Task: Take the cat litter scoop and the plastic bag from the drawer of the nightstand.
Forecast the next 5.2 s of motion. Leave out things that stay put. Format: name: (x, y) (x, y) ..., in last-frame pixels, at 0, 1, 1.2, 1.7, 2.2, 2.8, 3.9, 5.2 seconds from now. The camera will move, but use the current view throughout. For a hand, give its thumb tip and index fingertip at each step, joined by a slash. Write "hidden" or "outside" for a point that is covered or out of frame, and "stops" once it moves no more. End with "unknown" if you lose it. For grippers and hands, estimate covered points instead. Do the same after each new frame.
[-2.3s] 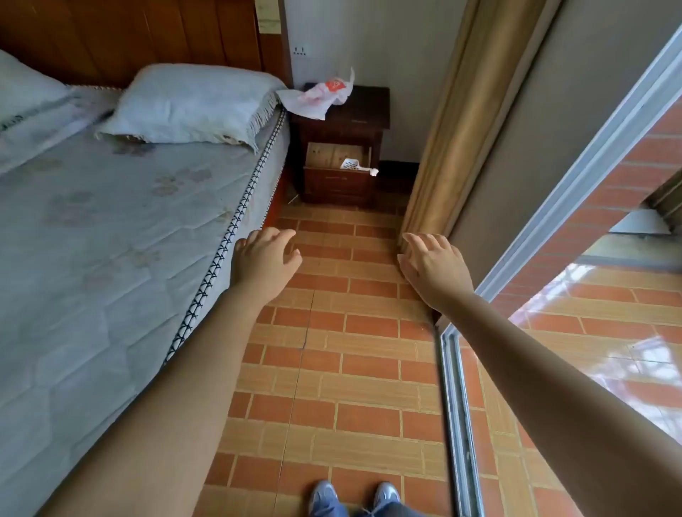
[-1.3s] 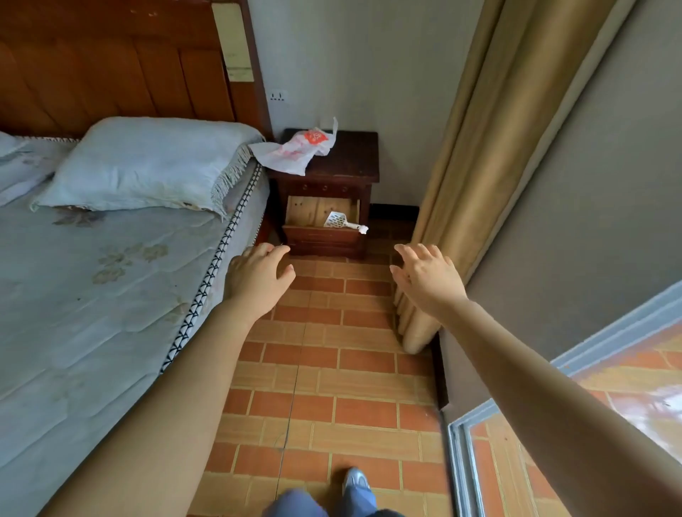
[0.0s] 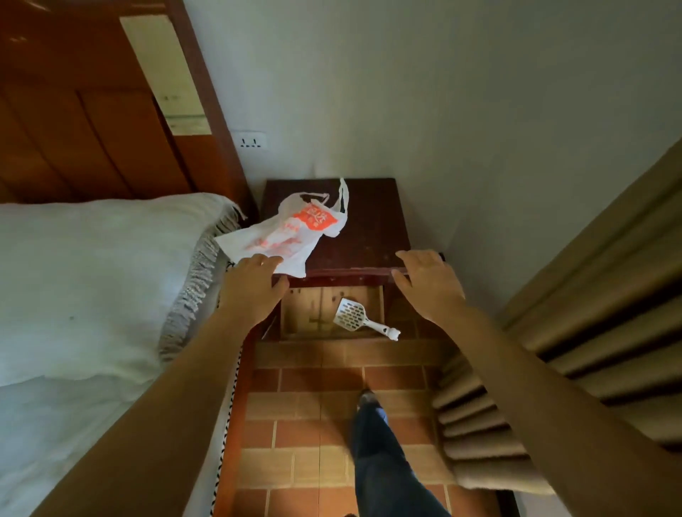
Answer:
white slotted litter scoop: (359, 319) (359, 319) (359, 319) (359, 319) (359, 318) (360, 319) (385, 248) (392, 224)
white plastic bag with orange print: (288, 233) (288, 233) (288, 233) (288, 233) (290, 233) (291, 234) (293, 230) (247, 229)
left hand: (284, 274)/(278, 255) (298, 235)/(288, 212) (301, 236)/(292, 210) (308, 244)/(298, 223) (308, 252)/(300, 236) (308, 255)/(301, 237) (309, 239)/(295, 223) (236, 218)/(224, 216)
right hand: (394, 269)/(399, 250) (378, 231)/(381, 222) (377, 254)/(379, 247) (372, 302)/(375, 299) (376, 321)/(374, 319) (373, 320)/(372, 316) (387, 257)/(395, 262) (406, 247)/(411, 248)

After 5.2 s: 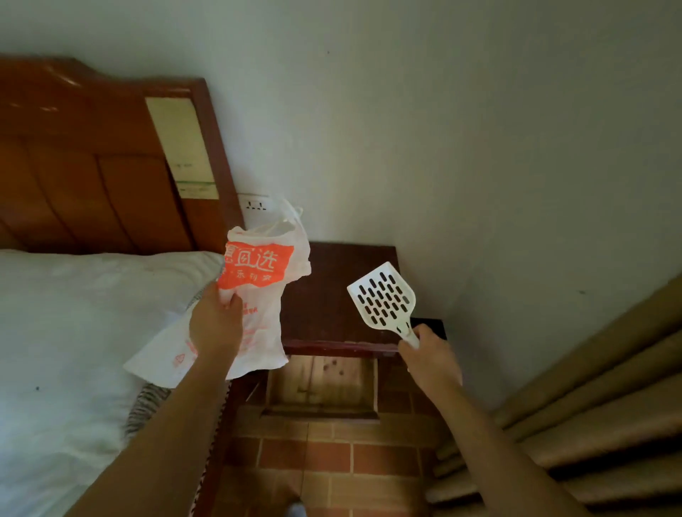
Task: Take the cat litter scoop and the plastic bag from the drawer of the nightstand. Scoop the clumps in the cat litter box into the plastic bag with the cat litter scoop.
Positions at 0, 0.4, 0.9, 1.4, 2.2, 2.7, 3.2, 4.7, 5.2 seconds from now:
white slotted litter scoop: (389, 307) (331, 336) outside hidden hidden hidden hidden hidden hidden
white plastic bag with orange print: (245, 298) (156, 366) outside hidden hidden hidden hidden hidden hidden
left hand: (235, 290)/(224, 286) (126, 368)/(121, 367) outside unknown
right hand: (401, 337)/(406, 337) (350, 363)/(356, 363) outside unknown

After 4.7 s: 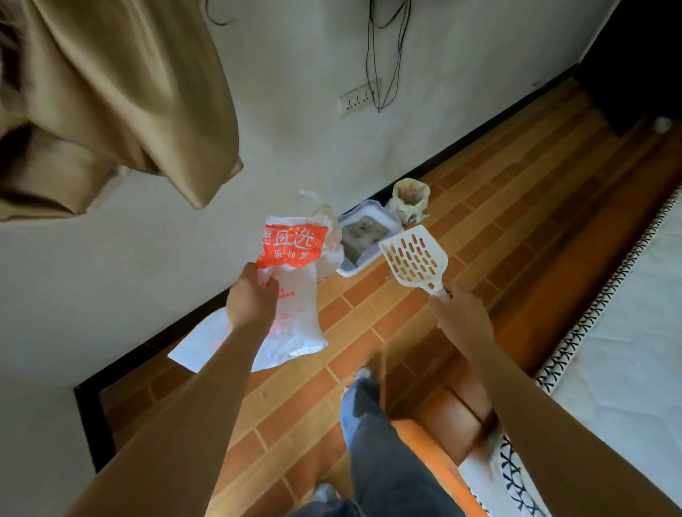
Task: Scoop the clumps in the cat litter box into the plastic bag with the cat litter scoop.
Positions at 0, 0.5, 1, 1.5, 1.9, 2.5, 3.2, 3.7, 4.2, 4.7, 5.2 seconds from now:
white slotted litter scoop: (419, 264) (430, 179) (435, 152) (426, 119) (415, 116) (393, 142) (366, 211) (371, 217) (374, 218) (385, 222) (382, 234)
white plastic bag with orange print: (280, 289) (320, 201) (333, 175) (341, 155) (348, 156) (359, 185) (344, 246) (345, 255) (352, 249) (347, 257) (346, 245)
left hand: (268, 276)/(259, 272) (312, 189)/(303, 189) (325, 162)/(317, 165) (333, 144)/(326, 145) (340, 146)/(333, 149) (351, 181)/(346, 182) (337, 244)/(335, 244) (343, 259)/(338, 256) (352, 231)/(350, 241) (342, 252)/(340, 256) (335, 244)/(338, 249)
right hand: (434, 295)/(436, 298) (442, 197)/(449, 202) (449, 166)/(452, 172) (442, 128)/(445, 133) (431, 122)/(432, 125) (410, 145)/(412, 147) (378, 212)/(379, 212) (382, 217)/(384, 218) (385, 218)/(385, 218) (395, 217)/(392, 219) (389, 225)/(387, 229)

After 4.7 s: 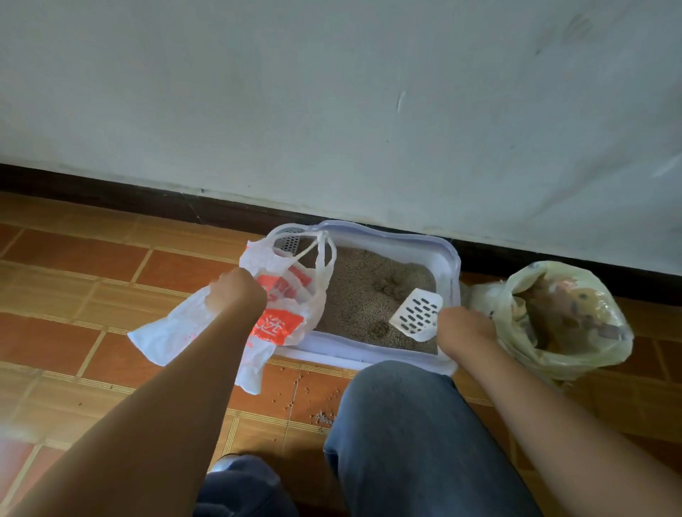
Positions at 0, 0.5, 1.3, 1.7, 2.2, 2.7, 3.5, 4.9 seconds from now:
white slotted litter scoop: (422, 317) (395, 331) (383, 319) (391, 307) (407, 322) (401, 312) (378, 305) (384, 268)
white plastic bag with orange print: (254, 305) (267, 279) (266, 280) (265, 280) (267, 279) (276, 275) (274, 275) (268, 288)
left hand: (252, 285)/(244, 290) (233, 257)/(235, 272) (231, 261)/(239, 276) (233, 259)/(242, 277) (244, 259)/(252, 275) (256, 252)/(266, 265) (244, 253)/(249, 269) (212, 254)/(222, 274)
right hand: (453, 328)/(448, 324) (426, 330)/(418, 331) (407, 326)/(409, 334) (413, 321)/(418, 329) (432, 328)/(426, 331) (424, 319)/(418, 318) (390, 314)/(399, 321) (402, 292)/(406, 297)

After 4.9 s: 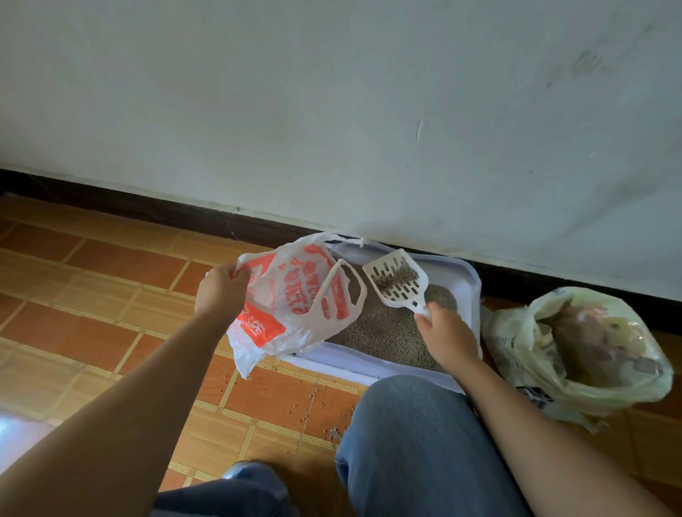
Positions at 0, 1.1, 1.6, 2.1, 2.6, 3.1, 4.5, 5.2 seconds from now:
white slotted litter scoop: (402, 286) (415, 278) (336, 284) (295, 281) (295, 277) (380, 269) (417, 337) (428, 327)
white plastic bag with orange print: (290, 297) (291, 294) (290, 293) (275, 294) (281, 293) (293, 291) (303, 291) (303, 289)
left hand: (243, 263)/(250, 282) (259, 257)/(264, 270) (260, 257)/(258, 258) (256, 259)/(260, 262) (253, 255)/(259, 260) (262, 256)/(263, 259) (289, 252)/(284, 254) (289, 252)/(284, 256)
right hand: (419, 309)/(423, 315) (430, 300)/(434, 305) (356, 293)/(372, 307) (330, 281)/(323, 276) (331, 275)/(322, 267) (401, 298)/(406, 300) (437, 347)/(436, 340) (442, 341)/(437, 339)

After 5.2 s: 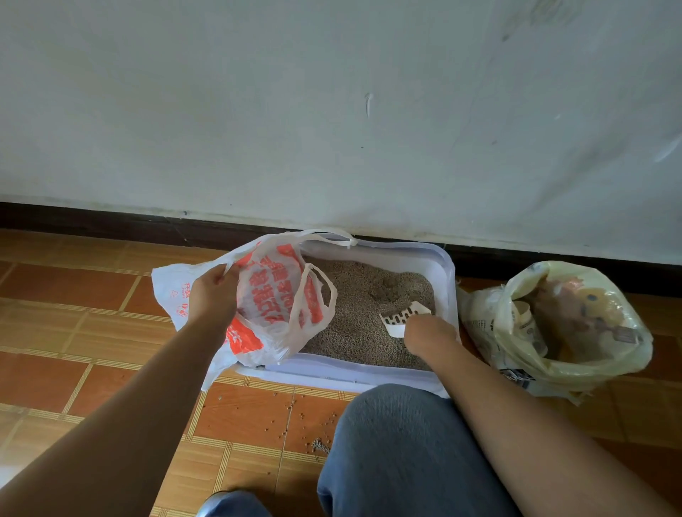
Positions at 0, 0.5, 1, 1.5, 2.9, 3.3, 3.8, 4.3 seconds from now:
white slotted litter scoop: (404, 320) (399, 309) (395, 303) (394, 301) (385, 289) (394, 270) (377, 275) (327, 291)
white plastic bag with orange print: (260, 298) (262, 298) (264, 295) (263, 295) (255, 309) (254, 306) (250, 304) (245, 302)
left hand: (237, 259)/(234, 264) (243, 254)/(242, 258) (243, 254)/(245, 260) (240, 254)/(245, 263) (211, 273)/(219, 275) (203, 272)/(211, 272) (185, 270)/(202, 271) (190, 267)/(201, 270)
right hand: (419, 334)/(415, 331) (417, 328)/(411, 327) (410, 324)/(408, 320) (405, 322)/(407, 316) (410, 316)/(411, 309) (417, 302)/(421, 294) (400, 300)/(403, 298) (355, 307)/(359, 306)

